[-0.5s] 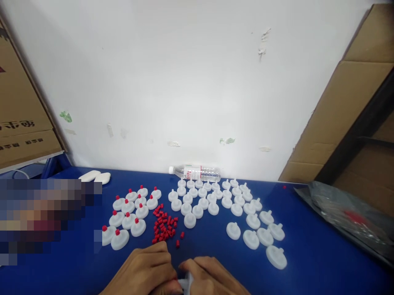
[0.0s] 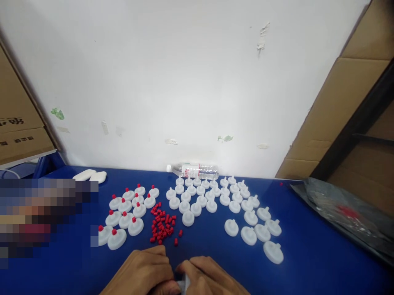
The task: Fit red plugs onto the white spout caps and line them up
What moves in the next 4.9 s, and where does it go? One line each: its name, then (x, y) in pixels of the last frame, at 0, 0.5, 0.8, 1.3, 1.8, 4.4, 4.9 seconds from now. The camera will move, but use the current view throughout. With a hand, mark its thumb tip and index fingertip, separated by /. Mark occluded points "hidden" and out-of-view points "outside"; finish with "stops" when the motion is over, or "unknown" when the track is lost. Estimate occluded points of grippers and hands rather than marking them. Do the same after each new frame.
white spout cap: hidden (177, 276) (141, 262) hidden hidden (117, 257) (117, 257)
white spout cap: (231, 227) (231, 227) (232, 227) (210, 246) (206, 252) hidden (164, 278)

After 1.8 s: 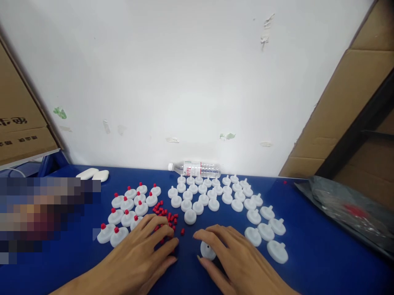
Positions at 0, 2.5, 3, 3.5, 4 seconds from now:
white spout cap: (208, 250) hidden (167, 275) hidden hidden
white spout cap: (214, 205) (214, 205) (214, 205) (213, 207) (208, 215)

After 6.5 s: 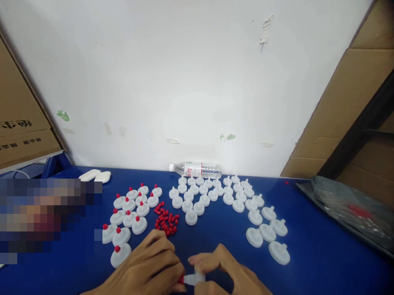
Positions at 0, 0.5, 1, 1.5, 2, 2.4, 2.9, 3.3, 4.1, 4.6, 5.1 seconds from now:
white spout cap: (191, 217) (191, 217) (191, 217) (191, 219) (192, 230) (192, 233) (192, 239) (192, 252) hidden hidden (176, 278)
small red plug: (181, 279) (175, 269) (170, 260) hidden hidden hidden hidden hidden hidden (135, 254) hidden
small red plug: hidden hidden hidden hidden hidden hidden hidden hidden (178, 262) (175, 265) (172, 267)

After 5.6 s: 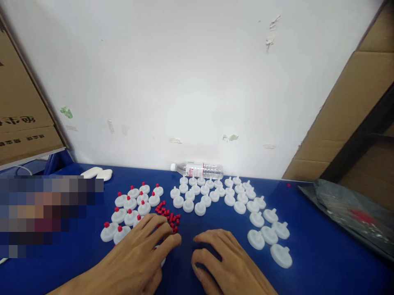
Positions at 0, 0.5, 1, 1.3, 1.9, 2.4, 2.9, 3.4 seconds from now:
white spout cap: (200, 209) (200, 209) (200, 209) (200, 209) (197, 211) (197, 246) (195, 279) (196, 277)
left hand: (158, 258)/(181, 249) (158, 240)/(170, 238) (161, 231)/(164, 239) (163, 234)/(165, 241) (169, 240)/(174, 244) (166, 247)/(182, 244) (173, 265)/(193, 270) (177, 266)/(194, 276)
right hand: (198, 258)/(194, 262) (203, 258)/(197, 260) (203, 258)/(197, 261) (201, 259)/(196, 263) (192, 257)/(189, 232) (193, 262)/(185, 254) (176, 285)/(190, 276) (184, 286)/(185, 272)

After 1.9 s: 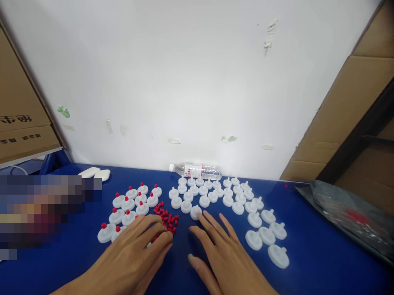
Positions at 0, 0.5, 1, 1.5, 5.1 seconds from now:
white spout cap: (196, 212) (196, 247) (193, 280) (194, 278) (120, 191)
left hand: (168, 241)/(172, 245) (165, 248)/(180, 245) (171, 266)/(191, 271) (176, 267)/(192, 277) (120, 175)/(122, 180)
right hand: (191, 258)/(188, 232) (192, 263)/(184, 255) (174, 286)/(189, 277) (182, 287)/(183, 273) (223, 232)/(230, 229)

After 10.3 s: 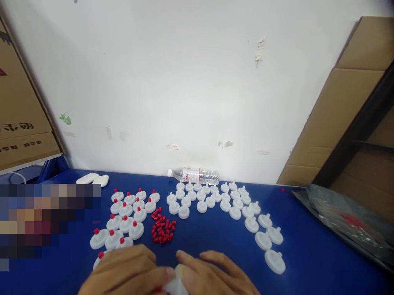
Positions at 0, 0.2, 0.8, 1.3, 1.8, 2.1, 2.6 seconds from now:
white spout cap: hidden (143, 183) (130, 188) (131, 189) stops

